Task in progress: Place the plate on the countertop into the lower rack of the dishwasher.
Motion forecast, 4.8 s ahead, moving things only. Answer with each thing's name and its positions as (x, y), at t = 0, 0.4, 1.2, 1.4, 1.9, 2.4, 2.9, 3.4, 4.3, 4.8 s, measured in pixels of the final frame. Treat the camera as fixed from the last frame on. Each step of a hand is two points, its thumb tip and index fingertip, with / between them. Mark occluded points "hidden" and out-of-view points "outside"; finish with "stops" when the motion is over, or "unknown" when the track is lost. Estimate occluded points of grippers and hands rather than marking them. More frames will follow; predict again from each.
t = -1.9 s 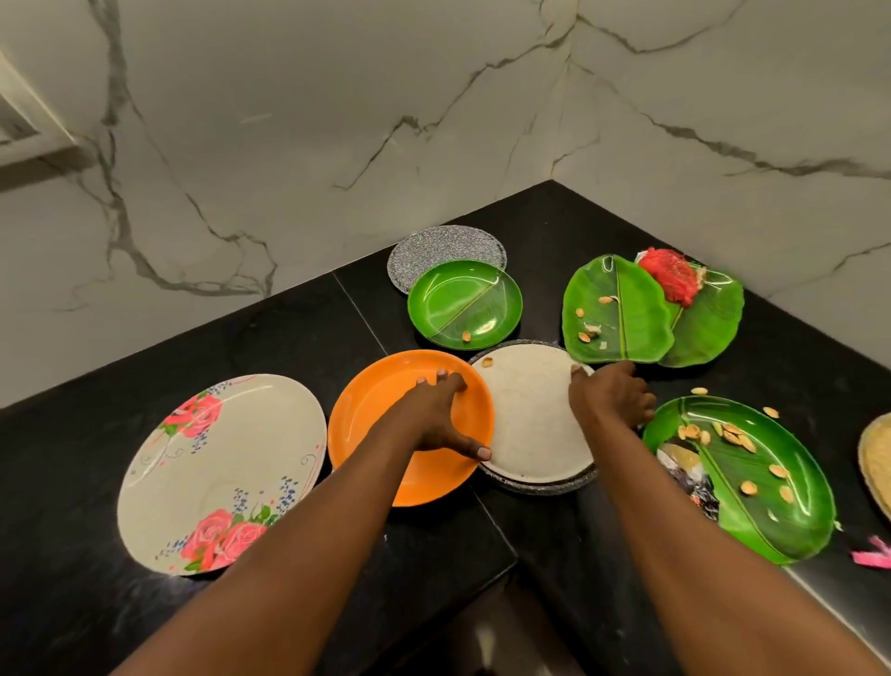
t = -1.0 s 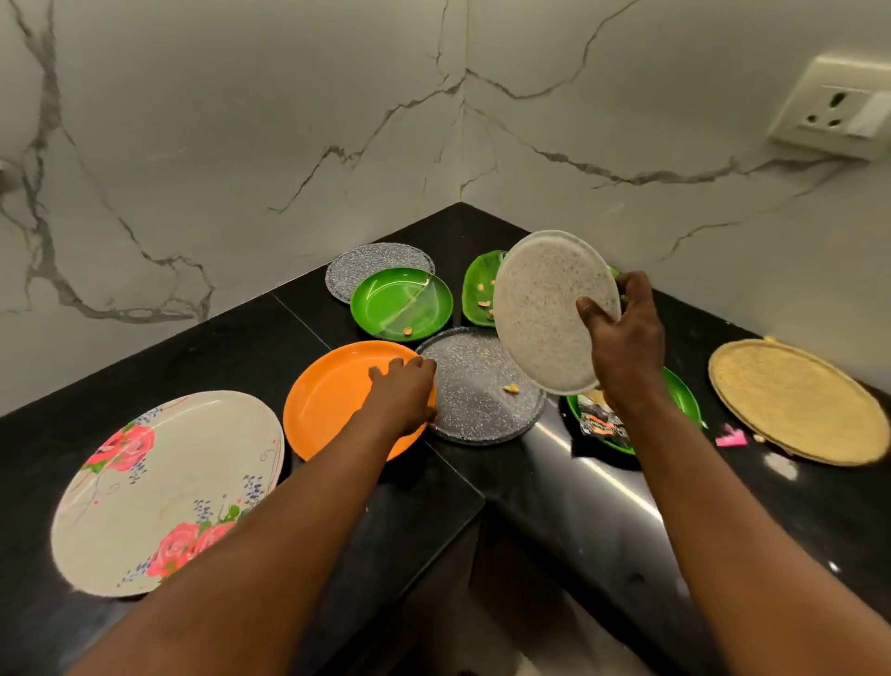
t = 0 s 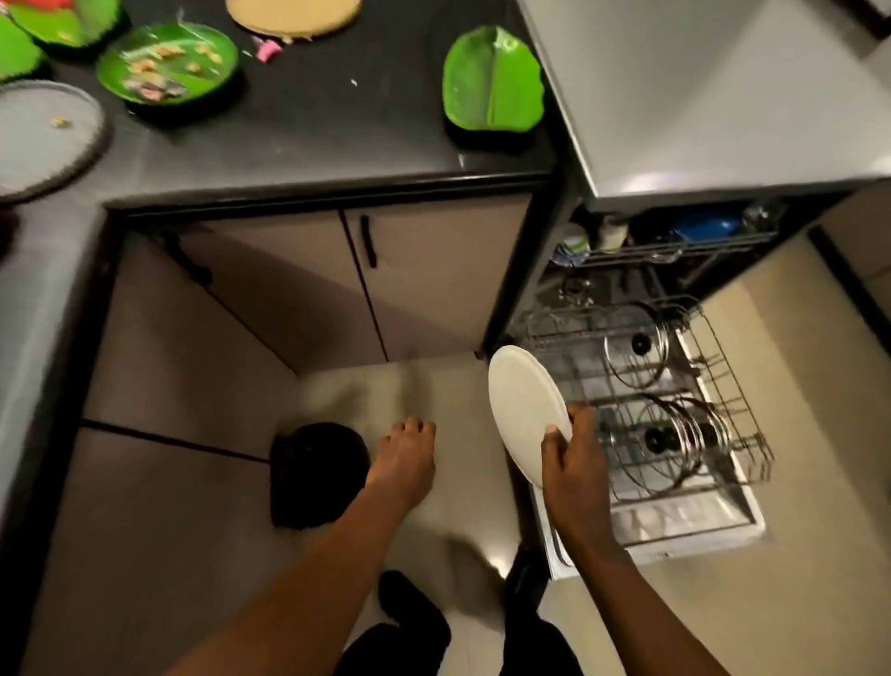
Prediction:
white speckled plate: (528, 414) (602, 422) (558, 349) (550, 346) stops
round green plate: (167, 64) (167, 64) (167, 64) (167, 64) (167, 64) (167, 64) (167, 64) (167, 64) (164, 54) outside
left hand: (422, 453)/(425, 431) (532, 455)/(524, 434) (554, 433)/(550, 389) (554, 438)/(551, 392) (537, 440)/(542, 404) (521, 416)/(518, 397) (324, 324)/(319, 301) (221, 169)/(180, 142) (199, 164)/(155, 130) (199, 158)/(149, 115)
right hand: (552, 426)/(557, 418) (624, 432)/(633, 429) (572, 358)/(570, 356) (561, 364)/(556, 360) (569, 383)/(581, 372) (574, 455)/(591, 417) (410, 342)/(416, 317) (294, 155)/(288, 136) (201, 69)/(223, 87) outside

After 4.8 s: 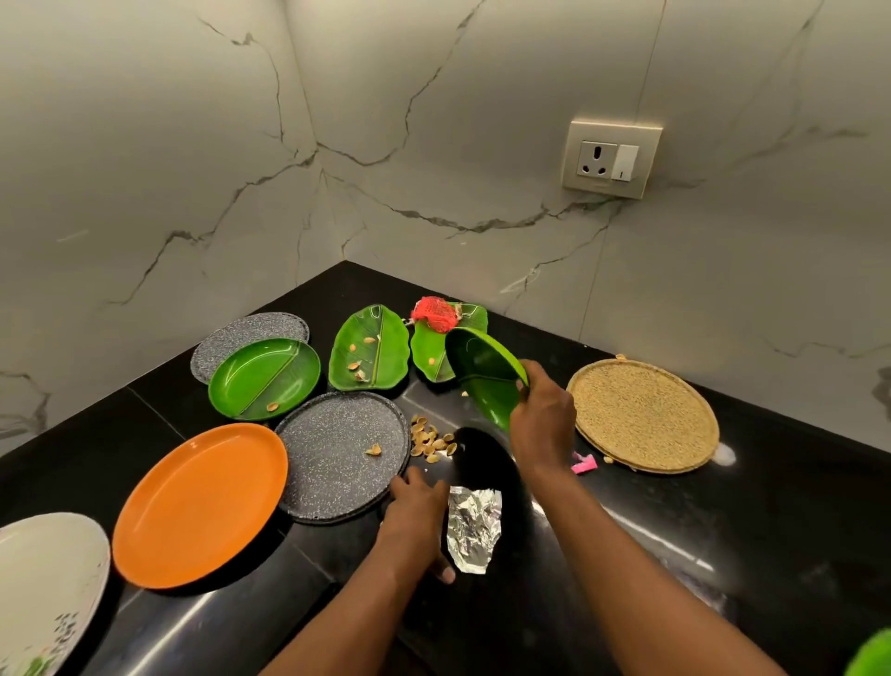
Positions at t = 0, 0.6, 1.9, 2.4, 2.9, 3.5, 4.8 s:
round green plate: (487, 376) (581, 540) hidden hidden hidden outside outside
left hand: (446, 582)/(437, 493) (450, 588)/(445, 521) unknown
right hand: (531, 387)/(520, 363) (629, 585)/(633, 548) unknown

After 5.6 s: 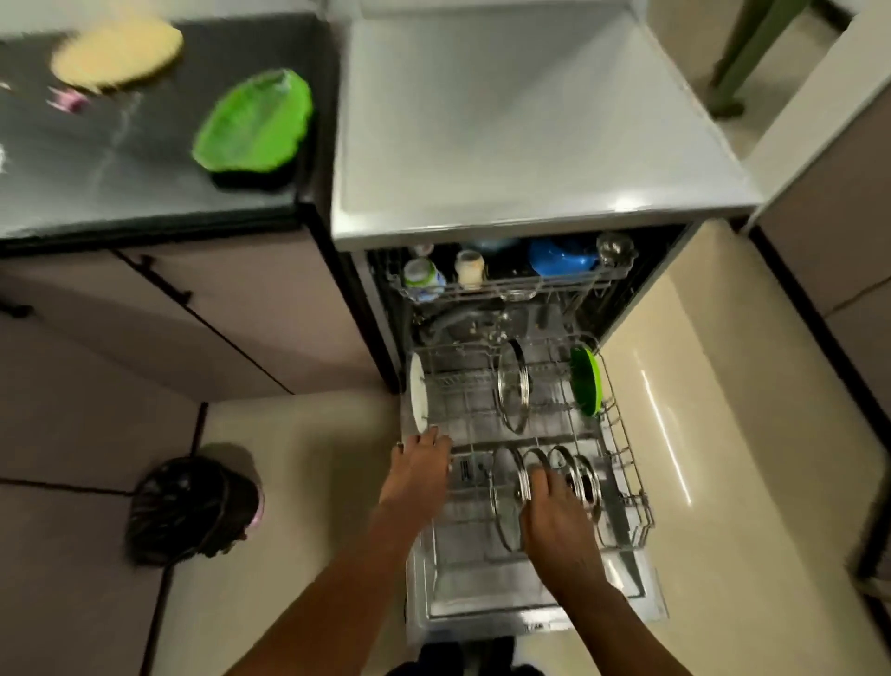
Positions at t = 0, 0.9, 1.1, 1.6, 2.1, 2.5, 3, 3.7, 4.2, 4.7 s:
round green plate: hidden outside outside outside outside outside outside outside outside (264, 408)
left hand: (443, 461)/(446, 430) (20, 438)/(22, 398) outside outside outside outside outside outside outside (163, 415)/(189, 394)
right hand: (533, 526)/(529, 488) (140, 421)/(134, 383) (15, 379)/(4, 349) outside outside outside outside outside outside (300, 433)/(315, 401)

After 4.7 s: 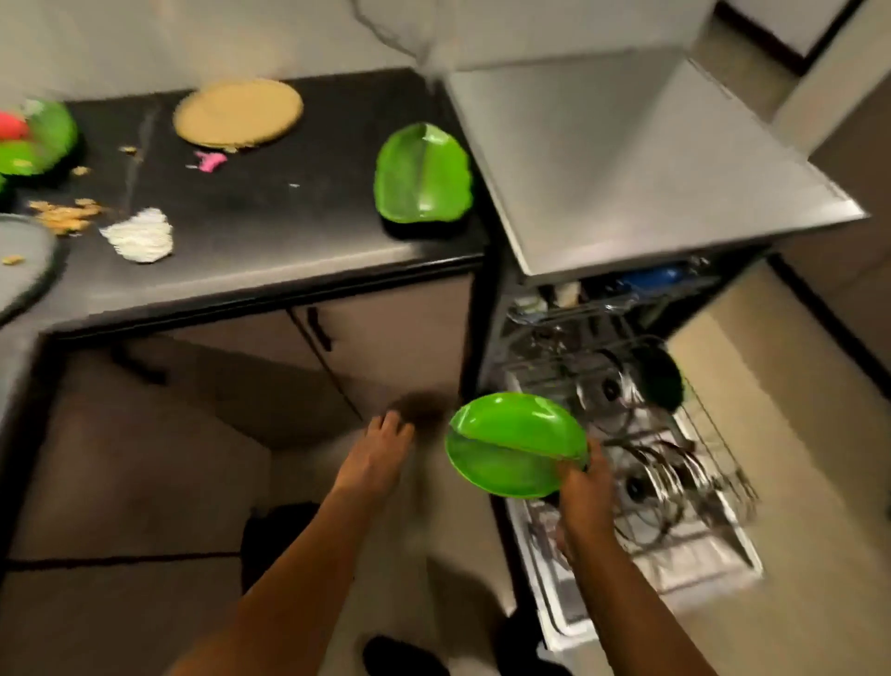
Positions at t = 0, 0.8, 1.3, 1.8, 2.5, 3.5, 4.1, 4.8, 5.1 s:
round green plate: (517, 443) (556, 430) (547, 406) (551, 398) (544, 391) (546, 402) stops
green leaf-shaped plate: (422, 174) (422, 174) (422, 174) (422, 174) (422, 174) (422, 174) (428, 174) (424, 195) (413, 182)
left hand: (389, 462)/(405, 439) (519, 446)/(507, 416) (529, 455)/(511, 424) (527, 455)/(512, 422) (528, 456)/(512, 420) (387, 320)/(387, 316) (340, 212)/(322, 192) (368, 239)/(357, 200) (363, 224)/(360, 196)
right hand: (559, 462)/(564, 431) (584, 462)/(567, 451) (558, 424)/(551, 424) (548, 411)/(556, 399) (540, 406)/(553, 389) (461, 323)/(448, 323) (459, 177)/(465, 164) (448, 167)/(463, 166) (439, 138)/(446, 144)

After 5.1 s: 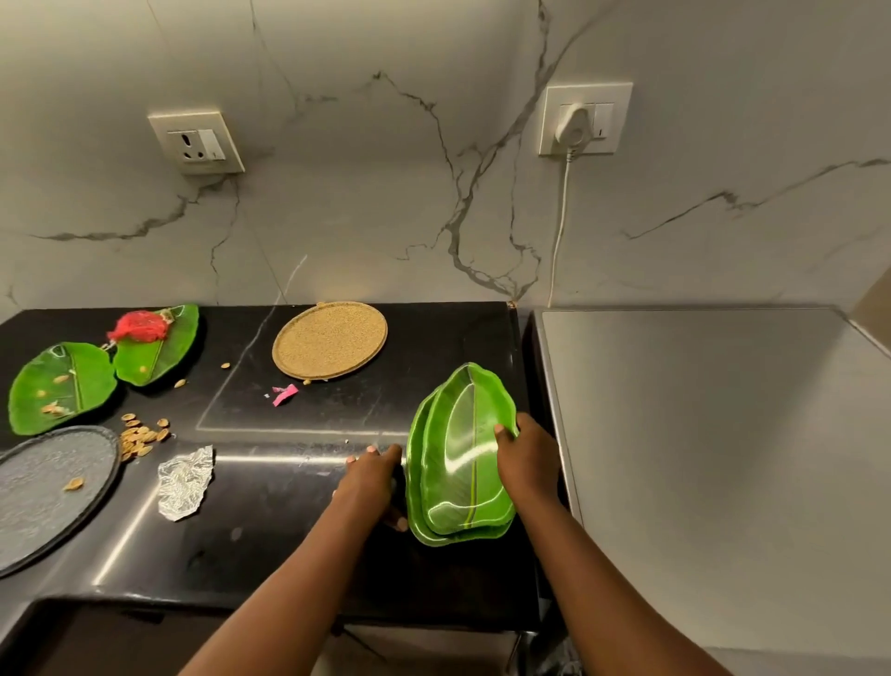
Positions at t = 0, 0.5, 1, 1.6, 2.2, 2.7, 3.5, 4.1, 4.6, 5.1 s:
green leaf-shaped plate: (469, 450) (516, 451) outside outside outside outside outside stops
green leaf-shaped plate: (422, 471) (422, 471) (422, 471) (422, 471) (422, 471) (422, 471) (422, 471) (422, 471) (422, 471) (453, 465)
left hand: (395, 510)/(399, 475) (404, 532)/(392, 475) (394, 620)/(393, 587) outside outside outside outside outside (406, 650)/(405, 643) (401, 613)/(384, 529)
right hand: (501, 427)/(510, 429) (555, 441)/(558, 442) outside outside outside outside outside outside (479, 664)/(482, 656) (478, 502)/(517, 484)

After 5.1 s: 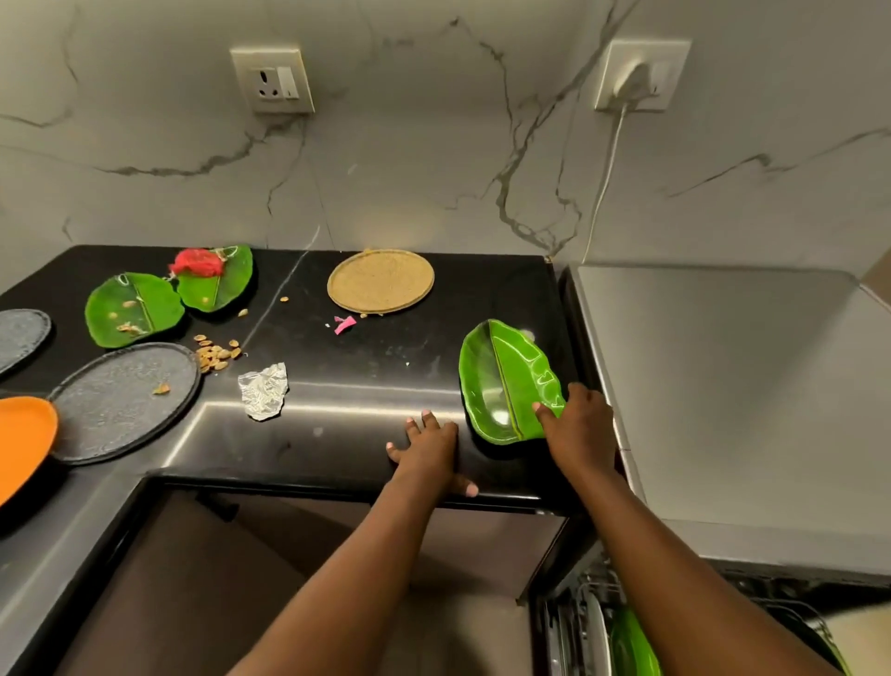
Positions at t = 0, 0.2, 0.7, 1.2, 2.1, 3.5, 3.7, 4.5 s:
green leaf-shaped plate: (511, 382) (506, 385) (545, 438) (696, 669) outside hidden outside outside
left hand: (471, 497)/(449, 435) (468, 497)/(454, 426) (473, 494)/(451, 441) (491, 533)/(495, 491) outside unknown
right hand: (538, 410)/(570, 398) (536, 415)/(564, 401) (572, 456)/(573, 441) outside outside unknown

